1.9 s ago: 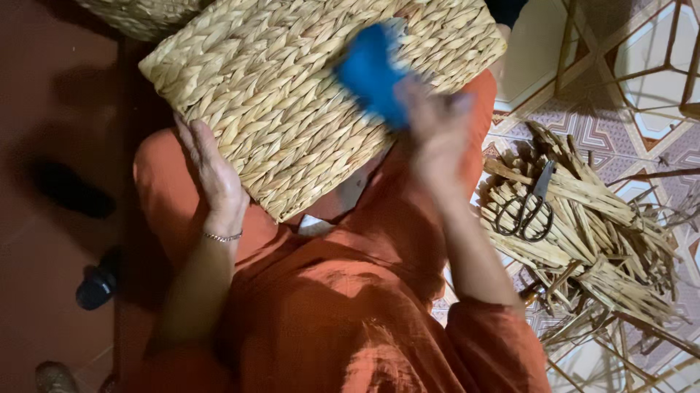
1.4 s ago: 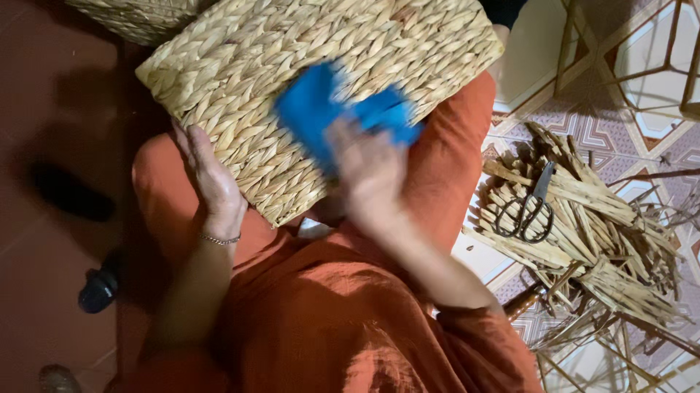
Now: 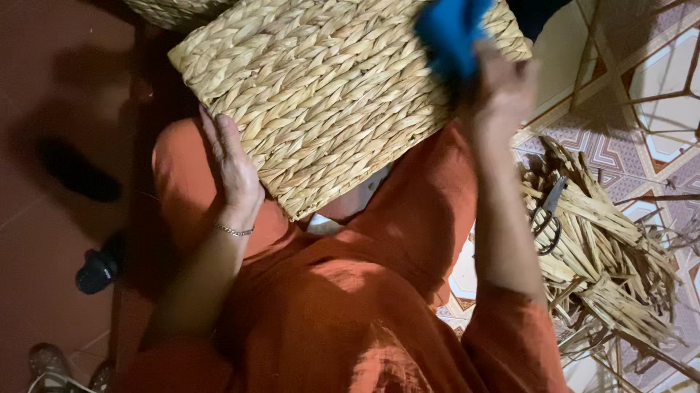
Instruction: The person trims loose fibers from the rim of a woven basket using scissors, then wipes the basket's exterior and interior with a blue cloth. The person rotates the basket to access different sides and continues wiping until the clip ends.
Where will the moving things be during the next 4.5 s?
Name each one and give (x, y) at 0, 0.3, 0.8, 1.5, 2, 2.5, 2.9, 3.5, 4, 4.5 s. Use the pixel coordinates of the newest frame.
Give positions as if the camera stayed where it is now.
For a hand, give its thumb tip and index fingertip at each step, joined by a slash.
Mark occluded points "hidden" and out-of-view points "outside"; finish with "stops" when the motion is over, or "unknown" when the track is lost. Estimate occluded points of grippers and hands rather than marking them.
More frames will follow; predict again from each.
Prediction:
rectangular woven basket: (339, 85) (342, 84) (354, 85) (351, 88) (350, 89) (359, 86) (348, 88) (353, 89) (341, 86) (345, 80)
blue cloth: (453, 31) (489, 27) (485, 47) (480, 58) (478, 58) (461, 49) (448, 57) stops
black scissors: (548, 218) (548, 218) (548, 218) (548, 218) (548, 218) (548, 218) (548, 218) (552, 205) (536, 208) (503, 195)
left hand: (220, 120)/(204, 100) (243, 116)/(208, 93) (375, 119)/(392, 120) (372, 110)/(378, 119) (371, 108)/(374, 123) (380, 129)/(379, 130) (366, 116)/(370, 119) (368, 118)/(373, 117) (364, 113)/(364, 116) (367, 108)/(363, 112)
right hand: (496, 62)/(482, 44) (510, 56)/(521, 21) (507, 58)/(522, 28) (498, 65)/(520, 29) (501, 66)/(521, 31) (480, 55)/(500, 19) (536, 118)/(543, 106) (536, 211)/(559, 207) (529, 220)/(548, 217) (485, 204)/(505, 169)

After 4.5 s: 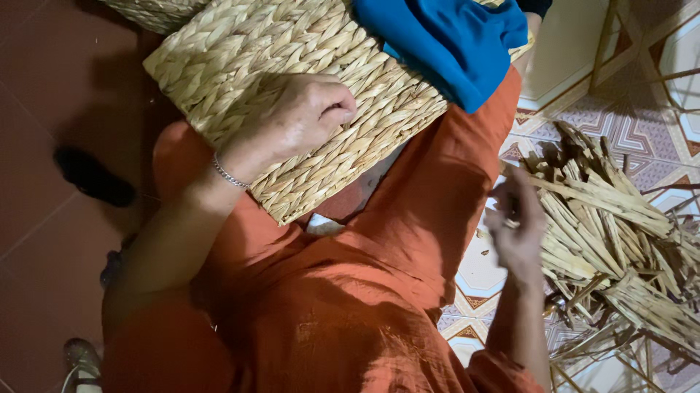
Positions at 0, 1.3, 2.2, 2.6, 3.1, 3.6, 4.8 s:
rectangular woven basket: (326, 79) (301, 87) (316, 78) (315, 70) (311, 74) (316, 74) (321, 77)
blue cloth: (448, 42) (448, 42) (448, 42) (368, 38) (375, 1) (256, 154) (296, 21)
black scissors: (510, 202) (505, 163) (546, 218) stops
left hand: (353, 109)/(349, 113) (253, 46)/(262, 46) (114, 74)/(119, 49) (122, 82)/(148, 62) (124, 81)/(134, 61) (128, 79)/(147, 55) (127, 82)/(149, 56)
right hand: (490, 209)/(515, 169) (503, 164)/(519, 123) (452, 117)/(483, 72) (344, 103)/(350, 61) (392, 43)/(376, 16) (294, 201)/(263, 179) (342, 61)/(313, 36)

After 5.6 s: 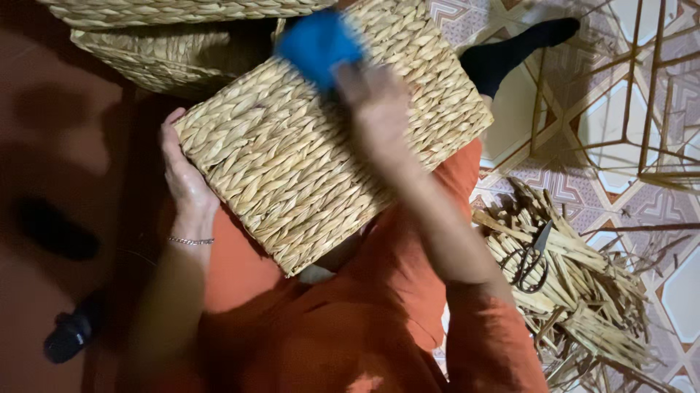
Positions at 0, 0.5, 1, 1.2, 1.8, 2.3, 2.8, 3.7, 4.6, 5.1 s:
rectangular woven basket: (334, 131) (334, 132) (330, 130) (332, 133) (334, 133) (326, 134) (320, 131) (324, 131) (330, 121) (318, 135)
blue cloth: (320, 49) (263, 156) (470, 89) (454, 102) (455, 93) (262, 234) (460, 75) (433, 53) (176, 158) outside
left hand: (159, 127)/(182, 108) (155, 129)/(183, 107) (171, 121)/(177, 104) (177, 120)/(182, 104) (176, 116)/(185, 101) (150, 121)/(170, 101) (144, 123)/(153, 109) (132, 139)/(142, 110) (126, 133)/(155, 103) (136, 139)/(156, 106)
right hand: (356, 81)/(340, 58) (306, 198)/(292, 174) (473, 123)/(473, 97) (453, 151)/(451, 124) (477, 129)/(471, 105) (303, 274)/(282, 248) (431, 122)/(436, 98) (440, 83)/(445, 61) (232, 210)/(200, 189) (405, 48)/(417, 11)

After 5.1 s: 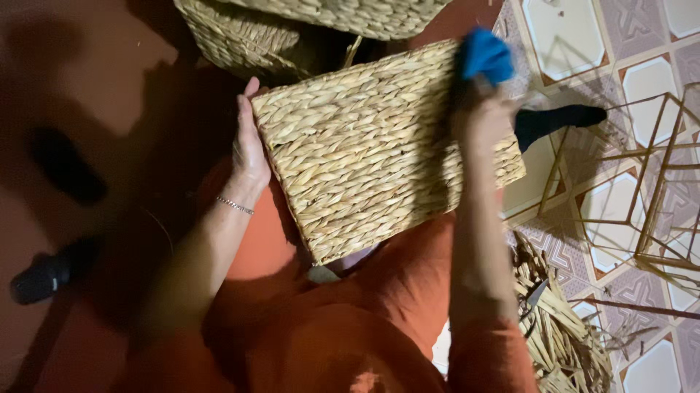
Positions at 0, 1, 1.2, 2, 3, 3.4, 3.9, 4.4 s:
rectangular woven basket: (385, 147) (392, 143) (396, 144) (404, 142) (409, 151) (404, 151) (399, 157) (406, 166)
blue cloth: (485, 58) (385, 106) (289, 194) (322, 146) (304, 139) (459, 112) (535, 162) (542, 171)
left hand: (239, 100)/(259, 80) (249, 99)/(269, 83) (238, 97)/(270, 80) (253, 94)/(276, 78) (255, 94)/(282, 78) (274, 97)/(277, 80) (290, 104)/(285, 101) (301, 118)/(282, 85)
right hand: (476, 102)/(497, 76) (397, 152)/(391, 139) (310, 250)/(303, 227) (336, 183)/(329, 169) (329, 187)/(323, 170) (462, 153)/(464, 133) (527, 116)/(534, 113) (538, 156)/(543, 144)

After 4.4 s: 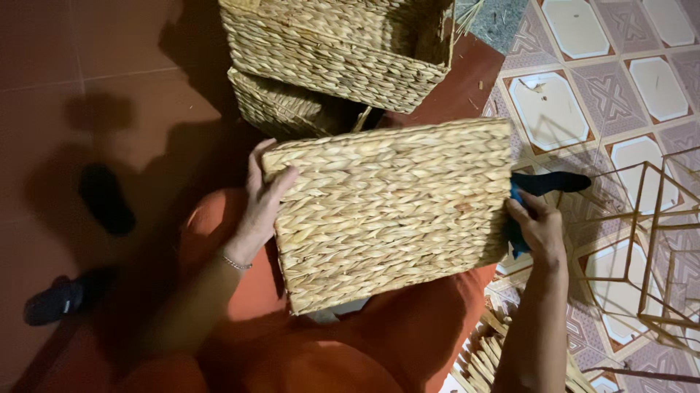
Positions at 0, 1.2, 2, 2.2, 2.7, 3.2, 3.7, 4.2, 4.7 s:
rectangular woven basket: (388, 213) (407, 202) (415, 204) (415, 202) (418, 207) (390, 198) (384, 186) (376, 192) (388, 198)
blue cloth: (516, 216) (519, 182) (520, 186) (521, 189) (523, 190) (506, 178) (268, 245) (458, 151) (367, 153)
left hand: (291, 171)/(276, 144) (282, 173)/(280, 152) (433, 228)/(437, 219) (454, 230)/(457, 221) (450, 210)/(444, 211) (320, 146)/(319, 142) (273, 143)/(273, 161) (274, 136)/(271, 159) (280, 148)/(276, 167)
right hand: (510, 202)/(515, 192) (520, 217)/(528, 203) (505, 220)/(520, 205) (502, 220)/(518, 207) (503, 221)/(519, 209) (495, 217)/(504, 202) (302, 304)/(287, 280) (451, 197)/(445, 174) (403, 193)/(392, 178)

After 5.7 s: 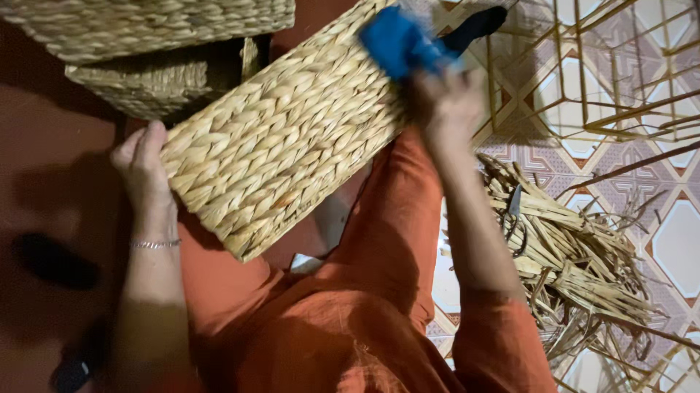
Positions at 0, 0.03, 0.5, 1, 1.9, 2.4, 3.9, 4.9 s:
rectangular woven basket: (306, 126) (307, 125) (300, 121) (303, 137) (296, 124) (309, 115) (297, 111) (311, 127)
blue cloth: (400, 44) (419, 35) (217, 232) (449, 69) (376, 70) (219, 237) (272, 79) (272, 85)
left hand: (155, 126)/(163, 152) (154, 125)/(163, 151) (142, 126)/(158, 141) (146, 117)/(154, 132) (143, 120)/(159, 134) (158, 124)/(169, 153) (158, 124)/(173, 157) (174, 129)/(188, 152)
right hand: (429, 75)/(419, 58) (431, 73)/(426, 57) (261, 260)/(241, 250) (446, 79)/(449, 58) (402, 104)/(393, 74) (269, 278)/(239, 264) (309, 117)/(283, 83) (322, 146)/(298, 114)

